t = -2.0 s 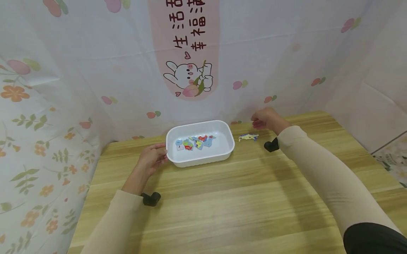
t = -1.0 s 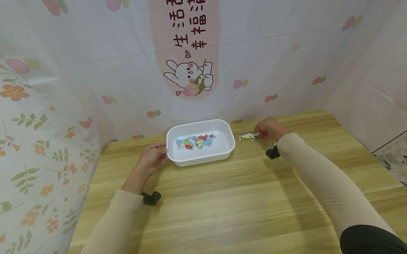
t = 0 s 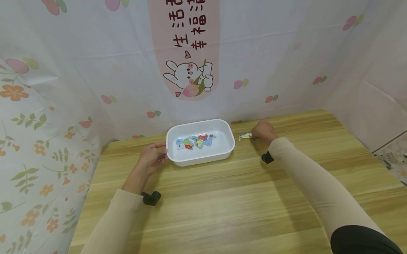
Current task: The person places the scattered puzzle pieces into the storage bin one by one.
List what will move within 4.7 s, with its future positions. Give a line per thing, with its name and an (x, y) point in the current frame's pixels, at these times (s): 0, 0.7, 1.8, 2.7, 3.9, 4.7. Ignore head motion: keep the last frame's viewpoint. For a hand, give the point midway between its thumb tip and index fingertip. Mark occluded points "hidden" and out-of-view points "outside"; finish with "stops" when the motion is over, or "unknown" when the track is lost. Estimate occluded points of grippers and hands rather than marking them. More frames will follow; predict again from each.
long yellow and blue puzzle piece: (247, 135) (247, 135) (248, 134) (245, 126) (212, 128) (192, 145)
right hand: (258, 136) (259, 137) (262, 132) (256, 121) (224, 123) (201, 141)

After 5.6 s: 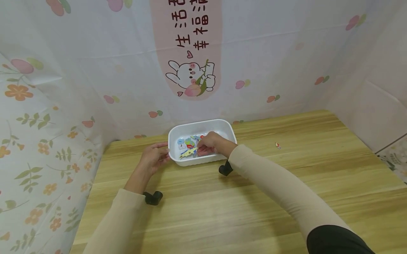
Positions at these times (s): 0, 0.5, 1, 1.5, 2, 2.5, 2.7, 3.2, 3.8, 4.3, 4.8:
tiny red and white puzzle piece: (278, 145) (278, 145) (278, 145) (278, 145) (278, 145) (278, 145) (278, 145) (277, 145) hidden hidden (265, 135)
right hand: (198, 148) (200, 148) (210, 136) (238, 121) (266, 124) (277, 135) (279, 139) (279, 145) (281, 147) (280, 143) (266, 133)

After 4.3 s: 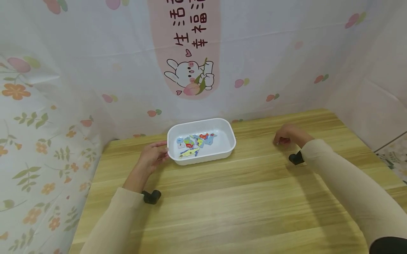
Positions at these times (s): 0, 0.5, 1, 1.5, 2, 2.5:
tiny red and white puzzle piece: hidden (265, 134) (245, 130) (223, 131) (207, 140) (203, 150)
right hand: (279, 142) (266, 131) (247, 127) (226, 130) (209, 141) (206, 147)

